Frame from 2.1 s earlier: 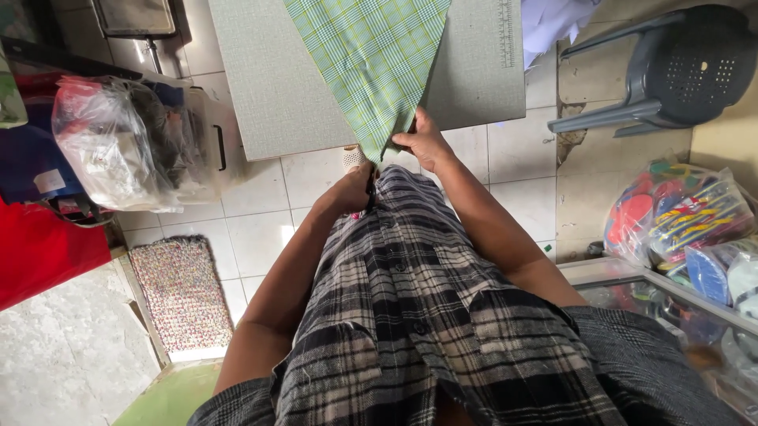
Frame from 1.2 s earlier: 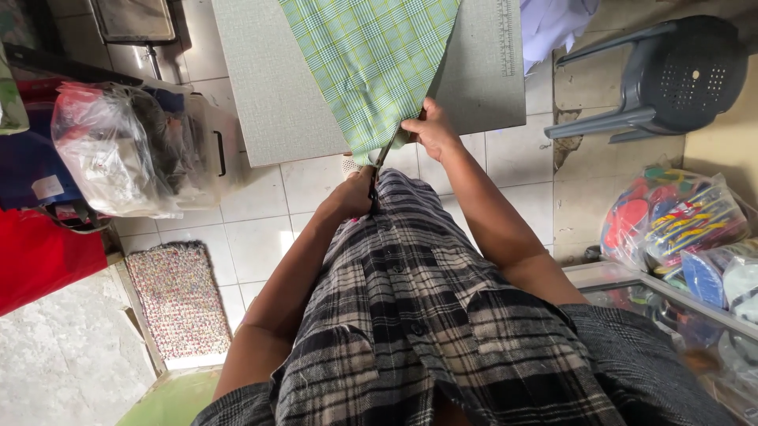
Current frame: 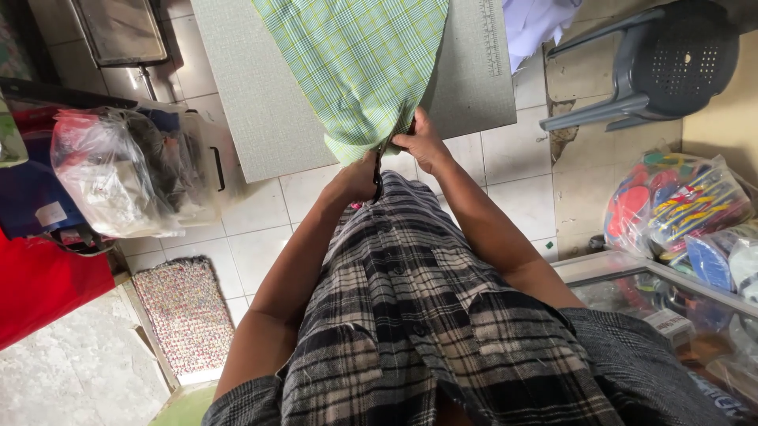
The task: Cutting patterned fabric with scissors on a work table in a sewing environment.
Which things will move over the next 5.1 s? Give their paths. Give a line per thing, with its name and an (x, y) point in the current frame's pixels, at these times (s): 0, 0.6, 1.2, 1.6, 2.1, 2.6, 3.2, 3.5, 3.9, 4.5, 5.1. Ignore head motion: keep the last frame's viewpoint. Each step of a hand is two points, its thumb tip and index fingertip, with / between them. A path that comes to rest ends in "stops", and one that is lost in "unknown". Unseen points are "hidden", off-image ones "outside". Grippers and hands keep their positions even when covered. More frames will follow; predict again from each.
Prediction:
green plaid fabric piece: (361, 57) (360, 48) (360, 39) (356, 34) (355, 24) (347, 19) (344, 22) (351, 17) (350, 21) (351, 10) outside
scissors with dark handles: (379, 161) (381, 150) (385, 139) (390, 128) (393, 119) (386, 116) (378, 109) (384, 105) (391, 91) (387, 78) (395, 49)
left hand: (384, 189)/(376, 168) (388, 185)/(378, 162) (383, 166)/(380, 148) (389, 159)/(387, 141) (395, 154)/(390, 136) (389, 155)/(380, 134) (378, 145)/(370, 126) (385, 140)/(378, 122) (387, 127)/(382, 108) (380, 116)/(381, 96) (396, 91)/(391, 71)
right hand: (391, 139)/(397, 110) (395, 131)/(404, 109) (402, 105)/(410, 82) (403, 114)/(410, 91) (400, 117)/(408, 89) (394, 117)/(414, 84) (407, 81)/(414, 62) (409, 79)/(417, 51) (409, 87)/(416, 59) (418, 45)/(428, 28) (414, 18)/outside

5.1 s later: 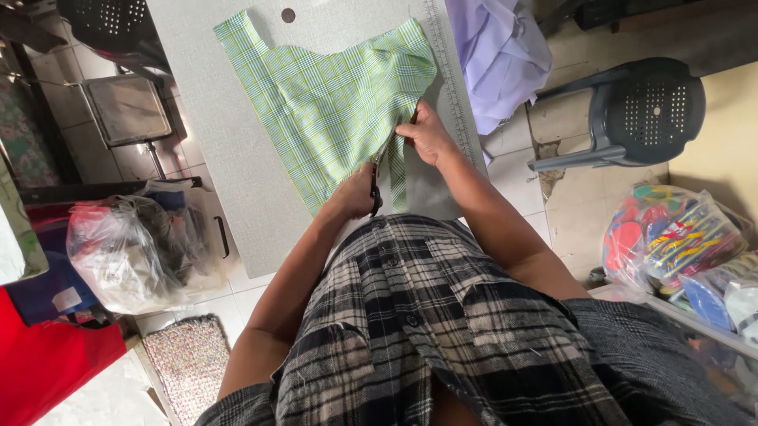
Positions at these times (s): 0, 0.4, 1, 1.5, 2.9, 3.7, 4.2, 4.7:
green plaid fabric piece: (329, 112) (323, 106) (327, 107) (324, 105) (321, 96) (327, 91) stops
scissors with dark handles: (378, 164) (378, 153) (378, 147) (378, 143) (378, 116) (379, 116) (379, 111) (381, 107)
left hand: (381, 201)/(375, 182) (386, 196)/(376, 173) (383, 188)/(377, 161) (383, 182)/(378, 157) (388, 157)/(379, 130) (380, 155)/(376, 136) (377, 146)/(375, 132) (382, 148)/(377, 128)
right hand: (393, 130)/(399, 106) (388, 134)/(394, 101) (395, 99)/(396, 74) (388, 100)/(390, 70) (383, 83)/(385, 51) (399, 48)/(400, 20) (395, 53)/(393, 14) (394, 63)/(389, 24)

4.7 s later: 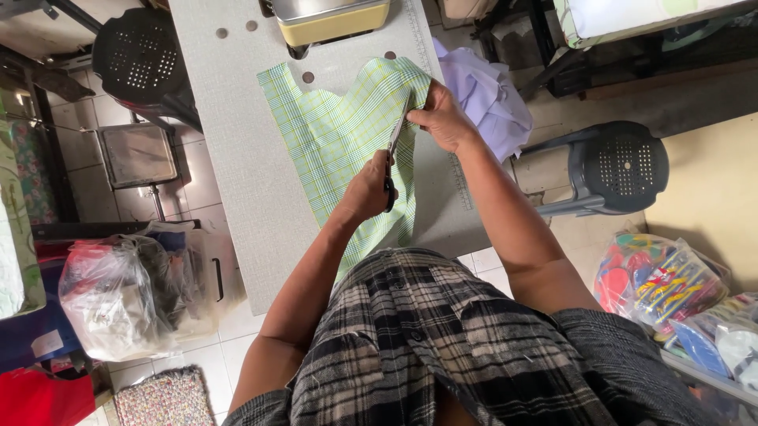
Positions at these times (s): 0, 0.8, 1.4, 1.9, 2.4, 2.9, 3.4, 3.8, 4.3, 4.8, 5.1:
green plaid fabric piece: (345, 138) (347, 138) (348, 139) (346, 141) (344, 142) (343, 140) (357, 147) (315, 148) (322, 149) (327, 159) (327, 152)
scissors with dark handles: (391, 153) (392, 150) (394, 146) (395, 139) (395, 138) (395, 128) (353, 167) (315, 148) (315, 211) (350, 245) (350, 248)
narrow green plaid fabric strip: hidden hidden hidden hidden hidden hidden (422, 183) (411, 207) (421, 163) stops
left hand: (391, 188)/(387, 171) (386, 179)/(387, 162) (388, 177)/(390, 163) (393, 172)/(391, 154) (400, 177)/(393, 152) (395, 167)/(392, 147) (348, 186)/(347, 166) (319, 170)/(309, 154) (348, 233)/(320, 218) (373, 257)/(356, 245) (377, 266)/(361, 251)
right hand: (405, 116)/(401, 86) (412, 101)/(408, 84) (411, 105)/(406, 87) (410, 96)/(402, 84) (406, 104)/(395, 77) (409, 104)/(397, 72) (434, 124)/(433, 87) (399, 159)/(389, 137) (369, 202)/(375, 198) (364, 217)/(374, 208) (356, 210)/(365, 208)

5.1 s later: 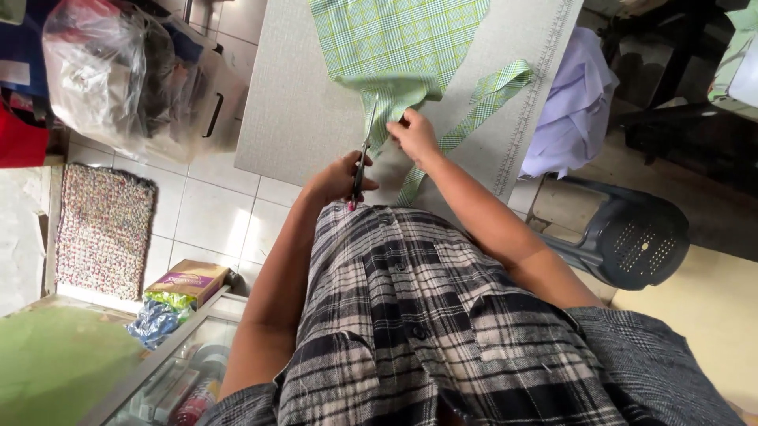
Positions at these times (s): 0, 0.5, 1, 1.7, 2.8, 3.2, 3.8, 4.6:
green plaid fabric piece: (397, 45) (394, 58) (392, 56) (394, 59) (392, 67) (392, 69) (390, 69) (386, 72)
scissors with dark handles: (362, 157) (353, 182) (355, 177) (359, 172) (362, 177) (360, 180) (357, 184) (366, 169)
left hand: (378, 191)/(370, 168) (360, 220)/(357, 196) (357, 216)/(358, 190) (363, 215)/(362, 187) (360, 206)/(358, 187) (357, 207)/(359, 192) (357, 212)/(356, 195) (367, 208)/(360, 185)
right hand: (389, 125)/(398, 129) (376, 139)/(387, 127) (379, 142)/(381, 127) (384, 151)/(385, 136) (396, 155)/(398, 139) (387, 146)/(397, 126) (392, 141)/(397, 121) (387, 159)/(390, 132)

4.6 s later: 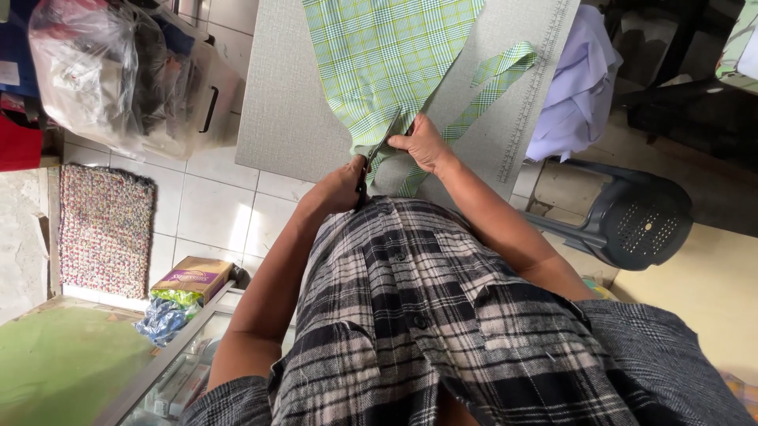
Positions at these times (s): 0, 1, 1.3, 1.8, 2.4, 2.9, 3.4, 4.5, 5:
scissors with dark handles: (370, 159) (374, 156) (374, 155) (379, 155) (385, 147) (389, 138) (388, 144) (399, 130) (408, 123)
left hand: (372, 199)/(365, 175) (378, 195)/(370, 170) (378, 198)/(370, 170) (380, 195)/(378, 170) (385, 179)/(377, 158) (392, 179)/(381, 150) (389, 182)/(378, 155) (392, 170)/(391, 143) (402, 161)/(397, 136)
right hand: (390, 148)/(393, 119) (402, 134)/(408, 105) (403, 142)/(410, 112) (406, 125)/(416, 103) (417, 123)/(428, 96) (415, 134)/(424, 103) (430, 108)/(441, 85) (431, 116)/(442, 94) (444, 95)/(458, 70)

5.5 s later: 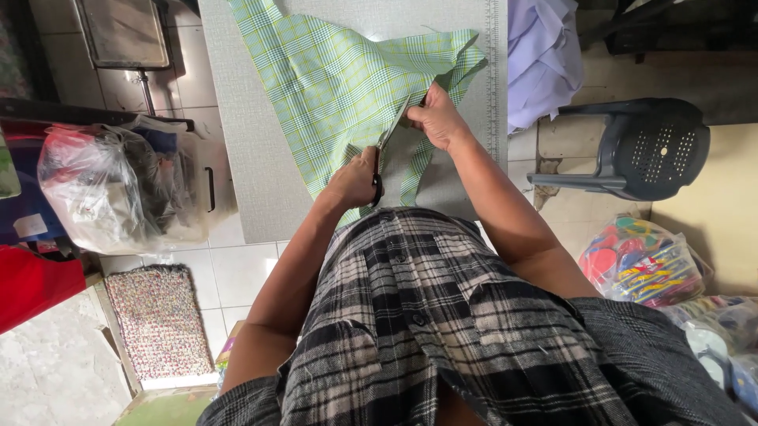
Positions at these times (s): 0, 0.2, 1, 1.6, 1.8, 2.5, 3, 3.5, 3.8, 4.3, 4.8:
green plaid fabric piece: (343, 95) (343, 95) (341, 98) (347, 94) (349, 97) (352, 98) (356, 96) (356, 93) (353, 93) (352, 95) (361, 95)
scissors with dark handles: (379, 150) (380, 149) (378, 151) (382, 146) (384, 144) (389, 141) (390, 139) (392, 138) stops
left hand: (383, 186)/(374, 166) (381, 183)/(374, 163) (378, 186)/(372, 167) (378, 183)/(376, 163) (376, 177)/(379, 157) (389, 182)/(382, 155) (386, 172)/(388, 152) (387, 166)/(389, 152) (393, 173)/(388, 144) (391, 173)/(390, 146) (386, 161)/(391, 148)
right hand: (412, 117)/(415, 93) (404, 119)/(406, 87) (411, 118)/(415, 95) (416, 96)/(423, 83) (413, 100)/(417, 97) (407, 110)/(408, 82) (423, 90)/(431, 86) (418, 92)/(436, 93) (414, 103)/(413, 77) (419, 105)/(419, 79) (431, 79)/(428, 65)

